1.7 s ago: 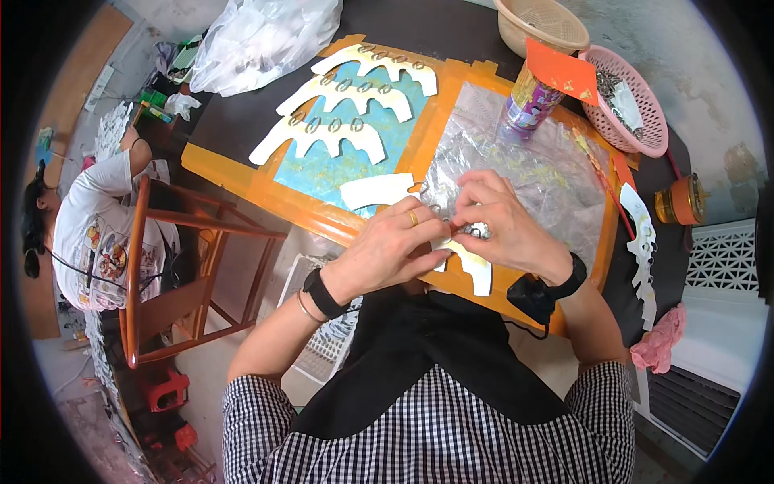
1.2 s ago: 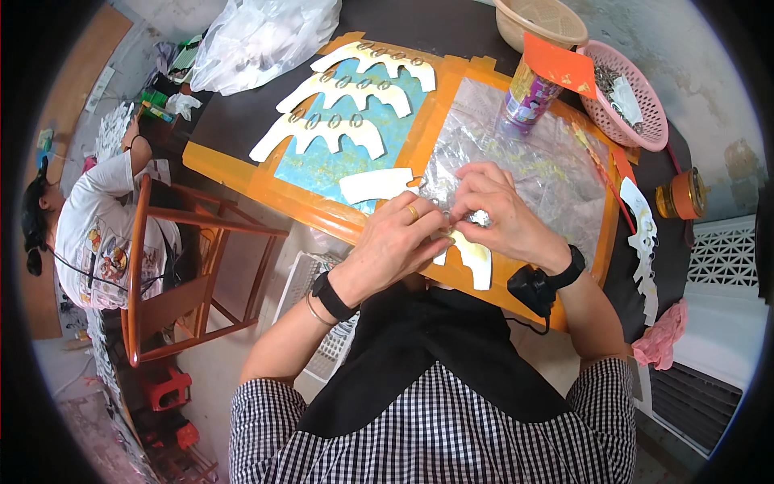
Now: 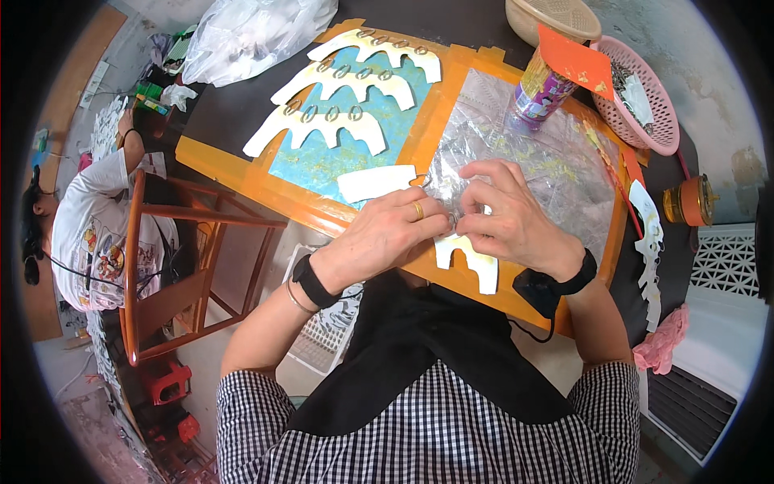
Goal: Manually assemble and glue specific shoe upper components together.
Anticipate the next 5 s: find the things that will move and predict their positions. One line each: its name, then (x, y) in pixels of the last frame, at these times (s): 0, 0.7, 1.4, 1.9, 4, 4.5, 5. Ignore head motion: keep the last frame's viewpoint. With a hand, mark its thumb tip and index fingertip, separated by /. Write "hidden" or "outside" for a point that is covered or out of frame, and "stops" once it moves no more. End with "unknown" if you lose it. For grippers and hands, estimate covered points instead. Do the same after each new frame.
left hand: (424, 237)/(441, 230) (421, 250)/(446, 240) (434, 271)/(446, 247) (434, 271)/(446, 244) (431, 287)/(452, 249) (423, 247)/(422, 233) (421, 242)/(415, 230)
right hand: (475, 230)/(477, 229) (471, 235)/(471, 232) (478, 229)/(467, 221) (471, 237)/(467, 228) (488, 246)/(462, 228) (477, 259)/(454, 245) (470, 258)/(455, 237)

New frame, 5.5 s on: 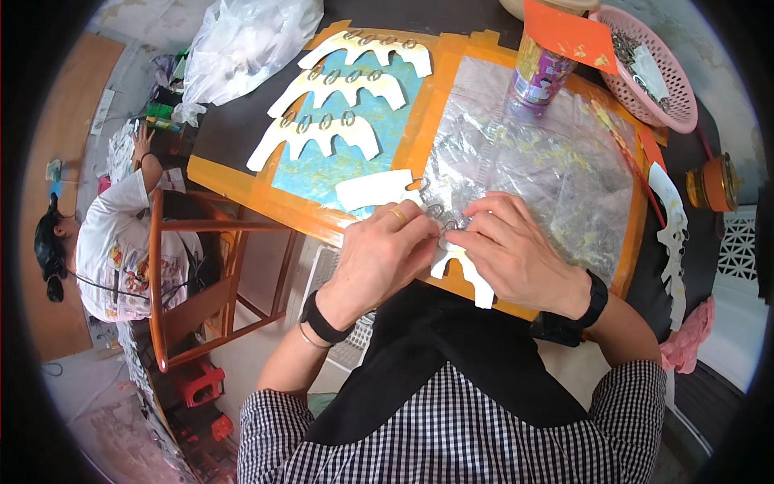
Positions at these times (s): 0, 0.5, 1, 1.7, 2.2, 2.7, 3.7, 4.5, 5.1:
left hand: (425, 246)/(425, 234) (421, 239)/(435, 220) (427, 238)/(420, 221) (427, 246)/(424, 239) (427, 238)/(427, 233) (431, 242)/(427, 232) (431, 233)/(427, 224) (423, 263)/(446, 245) (423, 266)/(438, 252)
right hand: (474, 255)/(459, 237) (478, 254)/(463, 232) (468, 274)/(454, 238) (468, 276)/(454, 242) (474, 272)/(461, 247) (470, 265)/(460, 238) (469, 269)/(466, 250) (478, 271)/(464, 245) (469, 276)/(468, 260)

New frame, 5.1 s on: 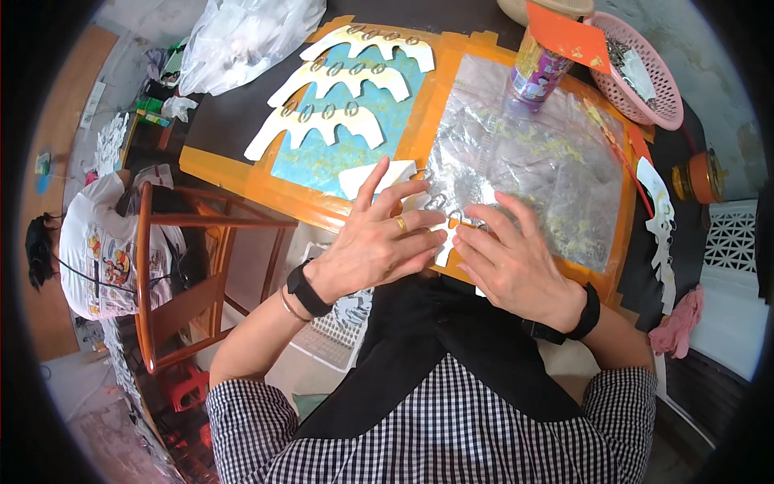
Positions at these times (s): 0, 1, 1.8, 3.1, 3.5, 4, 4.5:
white scalloped shoe upper piece with metal rings: (438, 225) (464, 226) (550, 262) (554, 259) stops
left hand: (424, 255)/(439, 241) (459, 285)/(473, 243) (535, 311)/(553, 272) (548, 311)/(565, 271) (548, 285)/(562, 267) (557, 275)/(564, 264) (552, 270)/(561, 260)
right hand: (470, 263)/(469, 248) (496, 269)/(496, 257) (579, 294)/(578, 279) (577, 279)/(584, 272) stops

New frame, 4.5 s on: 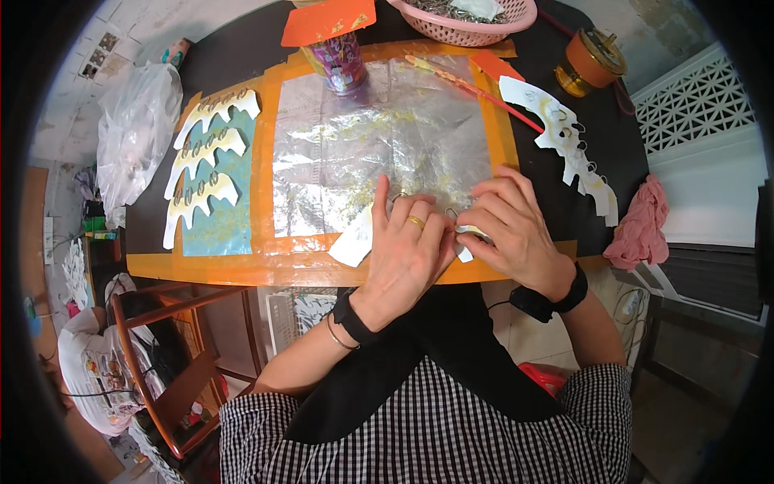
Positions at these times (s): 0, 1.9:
white scalloped shoe upper piece with metal rings: (438, 226) (432, 249)
left hand: (444, 238)/(444, 225) (438, 303)/(448, 253)
right hand: (469, 235)/(471, 223) (463, 275)/(468, 254)

